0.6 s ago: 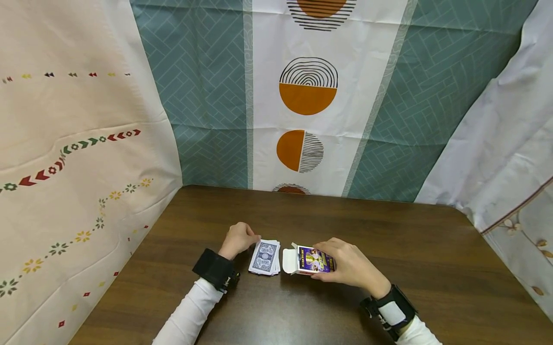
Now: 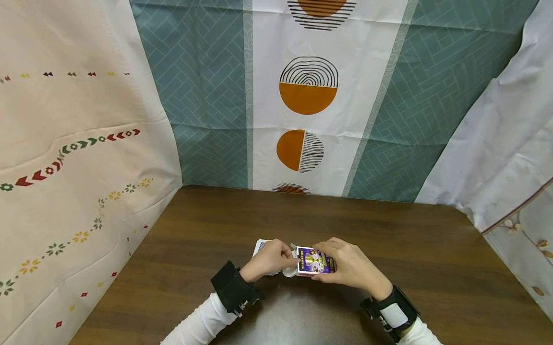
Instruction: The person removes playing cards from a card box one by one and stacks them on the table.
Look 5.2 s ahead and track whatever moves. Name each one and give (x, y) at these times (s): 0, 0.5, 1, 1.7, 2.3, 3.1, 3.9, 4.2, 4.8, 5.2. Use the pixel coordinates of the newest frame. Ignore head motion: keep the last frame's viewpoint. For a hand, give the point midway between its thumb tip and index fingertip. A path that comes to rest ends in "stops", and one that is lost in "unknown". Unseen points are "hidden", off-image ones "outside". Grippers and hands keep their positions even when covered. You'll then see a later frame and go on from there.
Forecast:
blue-backed playing card: hidden (294, 258) (287, 257) (271, 242) (263, 245) (262, 253) (262, 254) (260, 261) stops
left hand: (293, 265) (291, 262) (276, 257) (262, 237) (254, 235) (255, 242) (252, 248) (250, 252) (287, 262) (290, 268)

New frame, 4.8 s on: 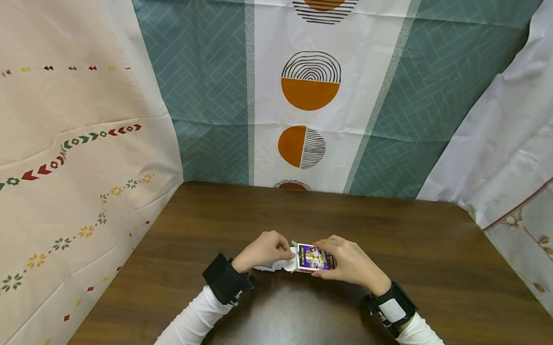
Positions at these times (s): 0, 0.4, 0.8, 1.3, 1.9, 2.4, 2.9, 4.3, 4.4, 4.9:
blue-backed playing card: hidden hidden (296, 257) (293, 254) (279, 247) (262, 246) (264, 252) stops
left hand: (289, 258) (291, 264) (295, 263) (280, 257) (264, 243) (256, 233) (257, 240) (292, 264) stops

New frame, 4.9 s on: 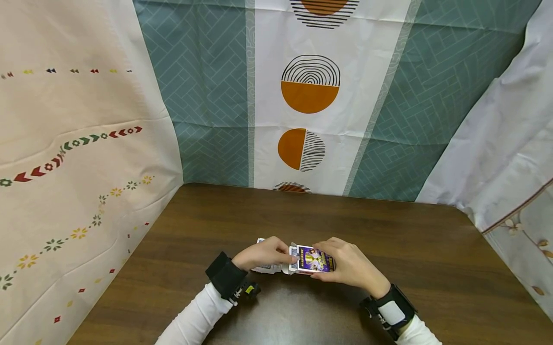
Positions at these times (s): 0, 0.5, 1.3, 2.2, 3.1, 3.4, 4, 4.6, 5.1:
blue-backed playing card: (295, 257) (290, 254) (275, 246) (260, 252) stops
left hand: (291, 264) (284, 258) (265, 238) (254, 238) (253, 238) (270, 243) (292, 263) (293, 264) (282, 257)

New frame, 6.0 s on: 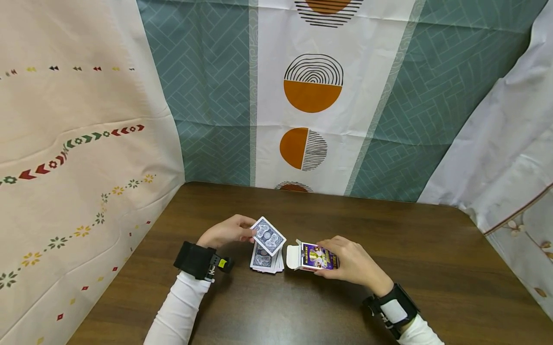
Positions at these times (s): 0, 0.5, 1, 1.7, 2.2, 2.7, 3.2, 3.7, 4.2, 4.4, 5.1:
blue-backed playing card: (268, 236) (268, 249) (266, 251) (261, 250) (269, 250) (271, 255) (271, 255) (271, 255) (271, 255) (271, 255) hidden
blue-backed playing card: hidden hidden hidden hidden hidden hidden hidden (297, 253) (292, 249) (289, 248) (263, 248)
left hand: (256, 233) (256, 236) (252, 234) (251, 239) (255, 247) (279, 252) (292, 267) (290, 261) (276, 254) (271, 251) (250, 237)

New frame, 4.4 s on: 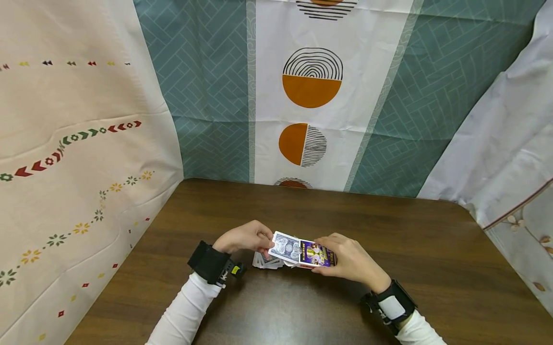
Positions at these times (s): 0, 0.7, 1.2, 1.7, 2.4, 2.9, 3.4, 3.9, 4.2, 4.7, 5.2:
blue-backed playing card: (285, 247) (261, 246) (266, 248) (266, 247) (266, 249) (267, 255) (267, 255) (267, 255) (267, 255) (267, 255) hidden
blue-backed playing card: hidden hidden hidden hidden hidden hidden hidden (294, 254) (290, 249) (282, 246) (264, 250)
left hand: (270, 248) (250, 233) (255, 238) (259, 233) (262, 233) (273, 234) (292, 260) (290, 257) (282, 249) (268, 237) (259, 233)

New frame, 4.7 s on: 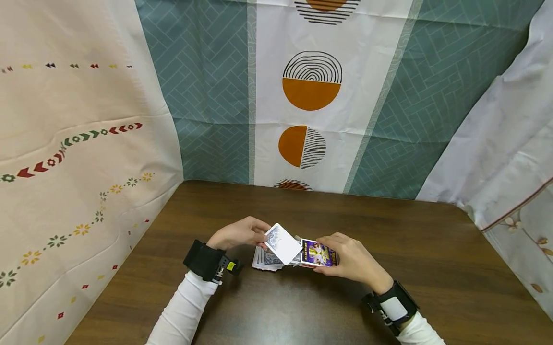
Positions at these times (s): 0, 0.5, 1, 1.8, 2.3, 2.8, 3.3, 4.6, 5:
blue-backed playing card: (283, 243) (265, 249) (266, 246) (266, 246) (266, 246) (266, 246) hidden hidden hidden
blue-backed playing card: hidden hidden hidden hidden (288, 240) (272, 234) (268, 248) (261, 243) (261, 243)
left hand: (268, 238) (259, 235) (257, 235) (295, 259) (279, 244) (261, 235) (260, 234) (293, 262) (291, 255)

